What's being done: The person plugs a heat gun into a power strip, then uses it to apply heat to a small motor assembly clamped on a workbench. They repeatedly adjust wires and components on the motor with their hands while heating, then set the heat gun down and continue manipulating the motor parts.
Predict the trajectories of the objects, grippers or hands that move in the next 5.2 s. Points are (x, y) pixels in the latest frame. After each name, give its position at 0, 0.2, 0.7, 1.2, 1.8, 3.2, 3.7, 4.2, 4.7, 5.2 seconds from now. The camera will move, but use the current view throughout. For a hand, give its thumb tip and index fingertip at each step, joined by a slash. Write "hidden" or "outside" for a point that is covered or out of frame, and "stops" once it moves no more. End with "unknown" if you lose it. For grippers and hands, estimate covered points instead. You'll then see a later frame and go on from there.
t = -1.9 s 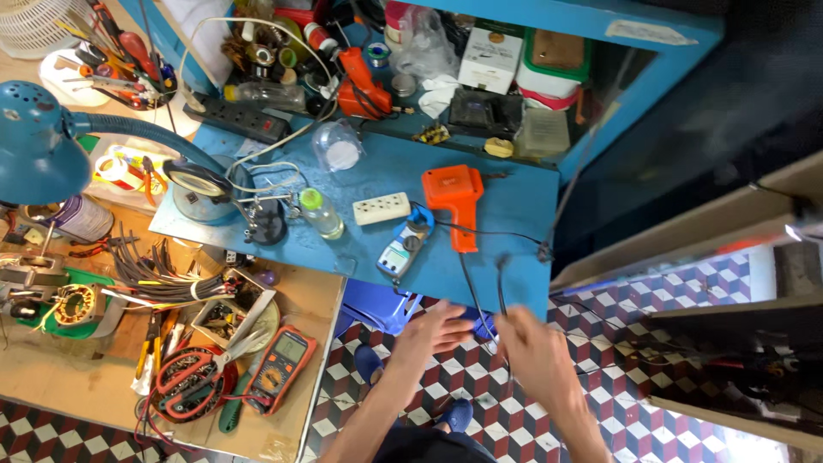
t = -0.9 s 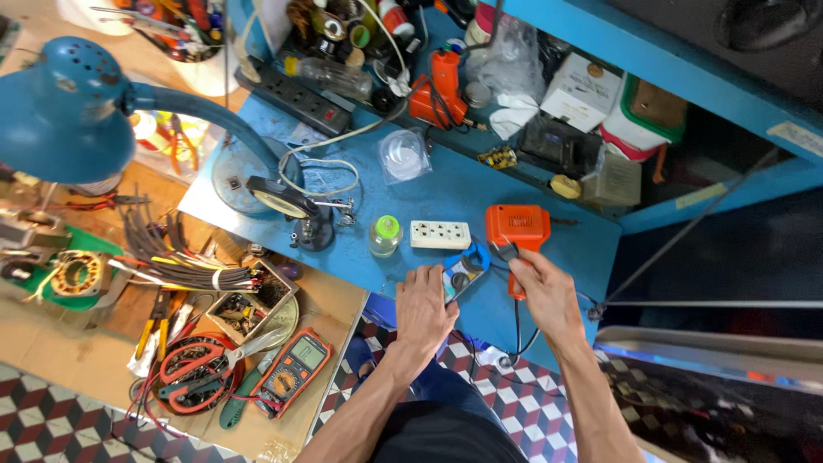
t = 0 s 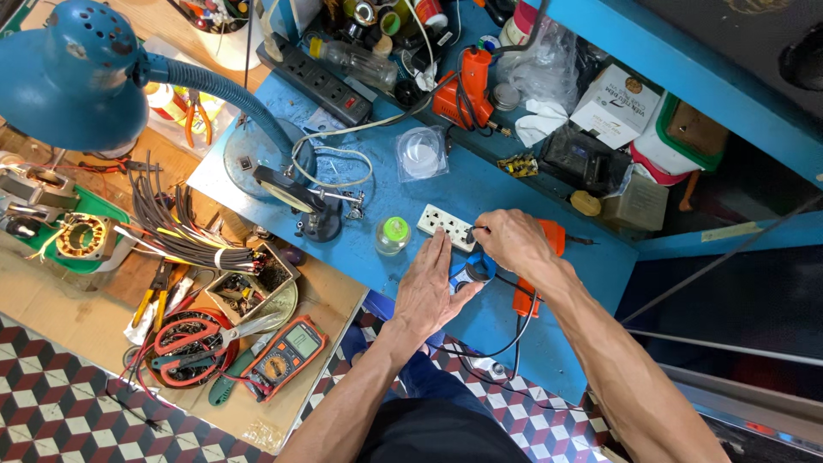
orange soldering gun: (547, 244) (547, 244) (547, 244) (531, 252) (537, 257) outside outside outside outside (145, 340)
white power strip: (446, 226) (446, 227) (449, 230) (474, 183) stops
blue clamp meter: (473, 269) (472, 270) (472, 278) (473, 268) (499, 229) stops
left hand: (480, 287)/(444, 235) (479, 288)/(444, 235) (464, 280)/(448, 241) (492, 301)/(496, 289) (468, 319)/(455, 274) (464, 287)/(433, 236) outside outside outside (36, 327)/(47, 300)
right hand: (477, 232)/(479, 229) (470, 232)/(478, 236) (475, 238)/(482, 225) (522, 265)/(525, 282) (510, 311)/(540, 290) outside/(497, 451) outside outside outside (163, 326)/(182, 323)

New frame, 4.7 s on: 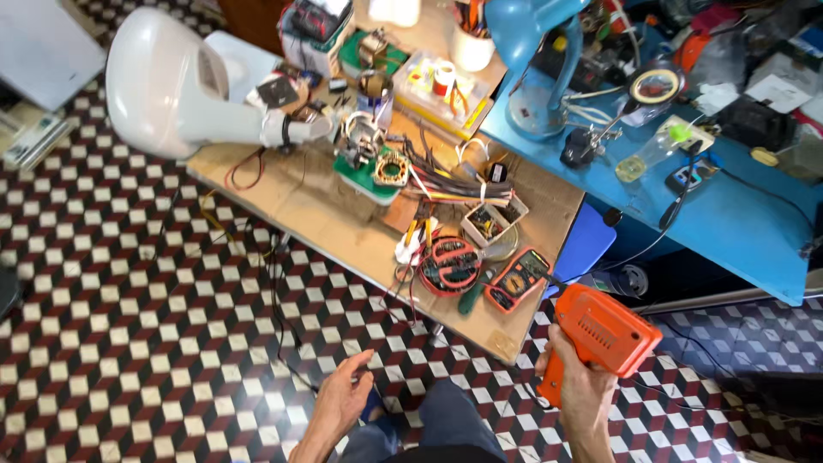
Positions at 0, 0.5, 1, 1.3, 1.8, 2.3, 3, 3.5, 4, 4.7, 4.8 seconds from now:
orange soldering gun: (602, 334) (513, 213) (499, 208) (502, 211) (509, 207) (500, 206) (495, 206) (495, 200) (498, 203) (395, 164) (382, 158)
bundle of wire sleeves: (457, 185) (457, 185) (438, 176) (448, 166) (459, 152) (444, 151) stops
left hand: (369, 372)/(368, 346) (396, 210)/(400, 193) (431, 177)/(450, 149) (446, 165)/(468, 138) (480, 146)/(497, 138) (432, 169)/(445, 144) (379, 208)/(385, 200) (357, 215)/(360, 209) (351, 215)/(355, 208) (301, 107)/(304, 129) (296, 103)/(301, 124)
right hand: (553, 326)/(557, 321) (486, 211)/(490, 215) (478, 200)/(475, 215) (481, 199)/(476, 210) (491, 192)/(485, 202) (481, 191)/(478, 207) (472, 196)/(469, 209) (473, 193)/(473, 203) (473, 194)/(480, 203) (395, 140)/(414, 154) (385, 132)/(403, 146)

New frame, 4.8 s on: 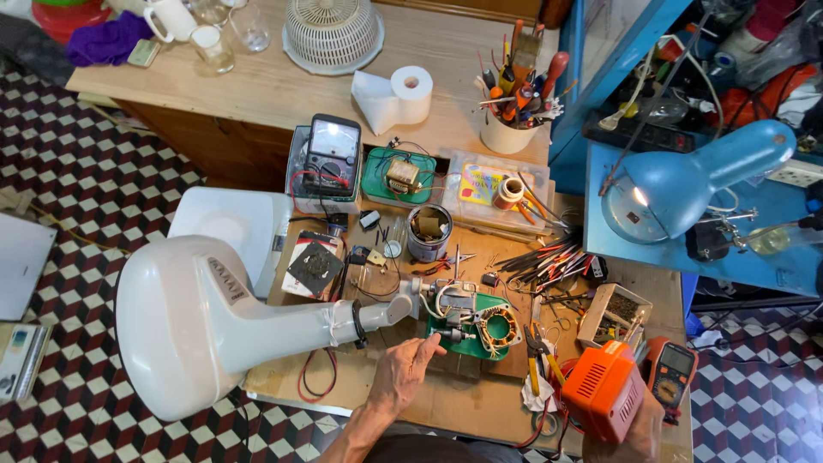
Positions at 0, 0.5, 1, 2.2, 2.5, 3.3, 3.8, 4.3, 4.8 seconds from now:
orange soldering gun: (602, 391) (594, 411) outside outside outside (697, 428) (688, 420) (680, 404) (627, 434)
bundle of wire sleeves: (545, 264) (545, 264) (545, 264) (545, 264) (545, 264) (545, 264) (522, 250) (546, 249) (546, 249)
green tape roll: (551, 411) (551, 411) (551, 411) (539, 405) (543, 415) (614, 342) stops
left hand: (434, 340)/(438, 353) (447, 339)/(450, 330) (485, 341)/(493, 330) (537, 431)/(542, 410) (547, 432)/(546, 426) (585, 324)/(580, 304) (552, 263)/(532, 238) (509, 391)/(512, 381) (406, 338)/(407, 328)
right hand: (601, 363)/(599, 348) (577, 404)/(621, 394) (617, 455)/(663, 458) outside outside (677, 433)/(680, 407) (670, 407)/(673, 384) (650, 399)/(655, 378) (597, 410)/(612, 393)

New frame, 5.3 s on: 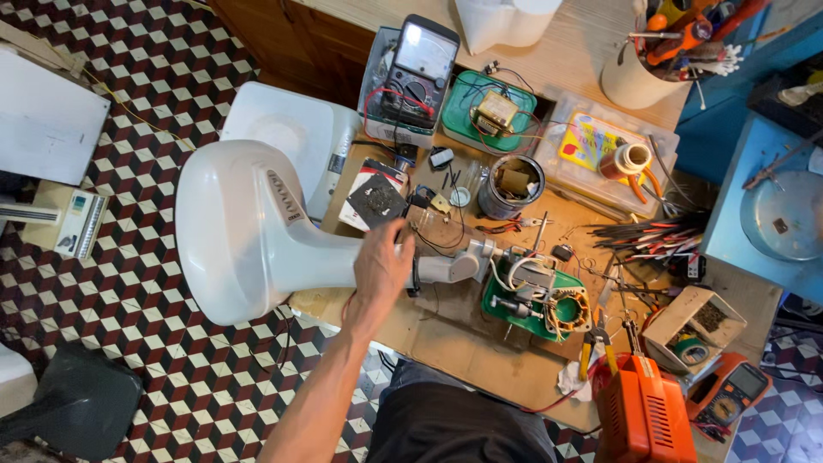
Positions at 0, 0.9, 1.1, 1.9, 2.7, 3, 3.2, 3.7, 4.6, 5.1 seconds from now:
orange soldering gun: (642, 412) (601, 370) (592, 374) (628, 379) (645, 410) (646, 411) (651, 412) (641, 403) (673, 392) (676, 406)
blue spool of solder wire: (404, 157) (404, 157) (401, 160) (414, 153) (491, 334) hidden hidden hidden (471, 290) (474, 288)
left hand: (413, 240)/(401, 222) (395, 154)/(388, 165) (392, 150)/(394, 160) (410, 170)/(409, 164) (512, 301)/(520, 299) (541, 310)/(539, 307) (531, 305)/(529, 303) (504, 290)/(506, 286) (488, 248)/(486, 247) (483, 253)/(480, 254)
right hand: (599, 353)/(611, 340) (570, 338)/(574, 333) (569, 342)/(571, 338) (591, 362)/(590, 352) (607, 395)/(608, 379) (608, 397)/(608, 382) (612, 399)/(612, 383) (601, 389)/(603, 373) (628, 376)/(636, 362) (637, 388)/(640, 375)

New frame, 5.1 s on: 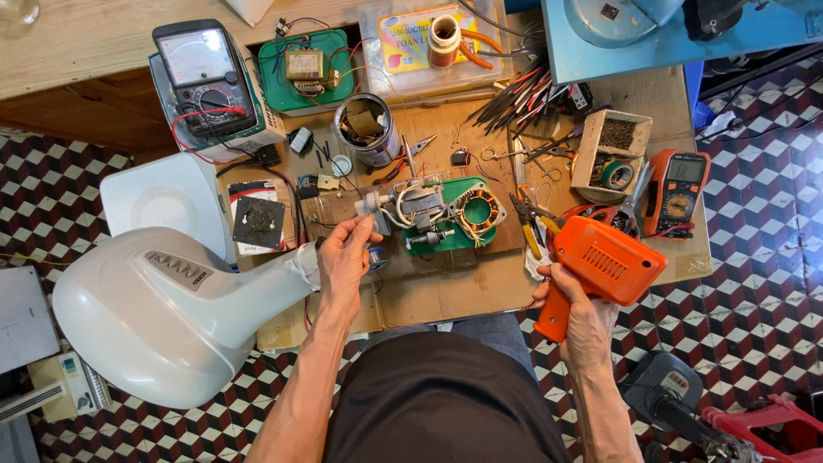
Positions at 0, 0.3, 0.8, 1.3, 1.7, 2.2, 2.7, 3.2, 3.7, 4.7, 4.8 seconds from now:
orange soldering gun: (602, 266) (588, 267) (575, 270) (556, 260) (516, 213) (509, 203) (502, 203) stops
blue spool of solder wire: (374, 258) (378, 259) (370, 271) (375, 267) (387, 239) hidden hidden hidden hidden hidden hidden
left hand: (366, 221)/(371, 222) (369, 223)/(373, 223) (371, 231)/(376, 233) (378, 217)/(379, 216) (395, 196)/(396, 200) (404, 198)/(402, 201) stops
right hand: (559, 269)/(562, 254) (544, 272)/(548, 256) (530, 279)/(537, 260) (514, 270)/(519, 254) (476, 232)/(478, 226) (474, 222)/(474, 218) (468, 222)/(470, 221) stops

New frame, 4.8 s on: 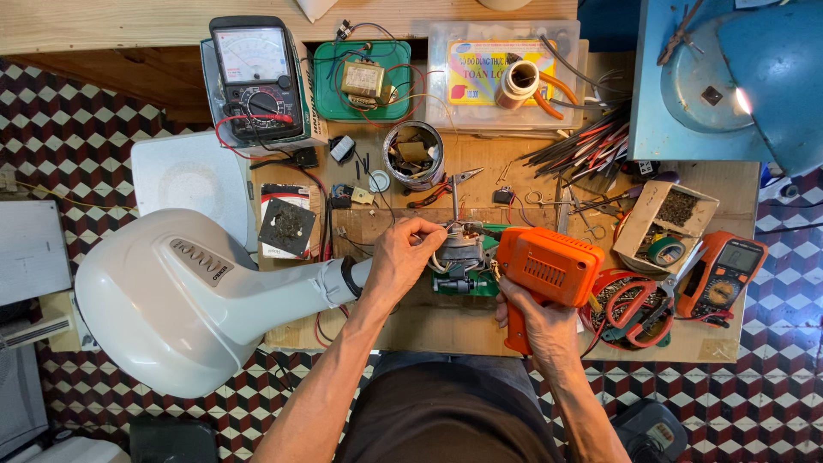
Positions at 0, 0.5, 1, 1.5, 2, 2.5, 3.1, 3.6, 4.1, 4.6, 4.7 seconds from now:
orange soldering gun: (545, 271) (543, 271) (543, 272) (542, 274) (543, 276) (544, 277) (543, 283) (541, 288) stops
left hand: (442, 236)/(438, 233) (442, 236)/(438, 233) (441, 234)/(437, 232) (442, 234)/(438, 231) (442, 241)/(436, 238) (443, 238)/(441, 242) (445, 247)/(444, 246) (443, 249)/(441, 252) stops
right hand: (505, 285)/(505, 279) (504, 285)/(505, 279) (504, 284)/(504, 280) (502, 287)/(503, 282) (505, 286)/(504, 280) (505, 289)/(505, 283) (505, 294)/(505, 288) (503, 300)/(503, 298) stops

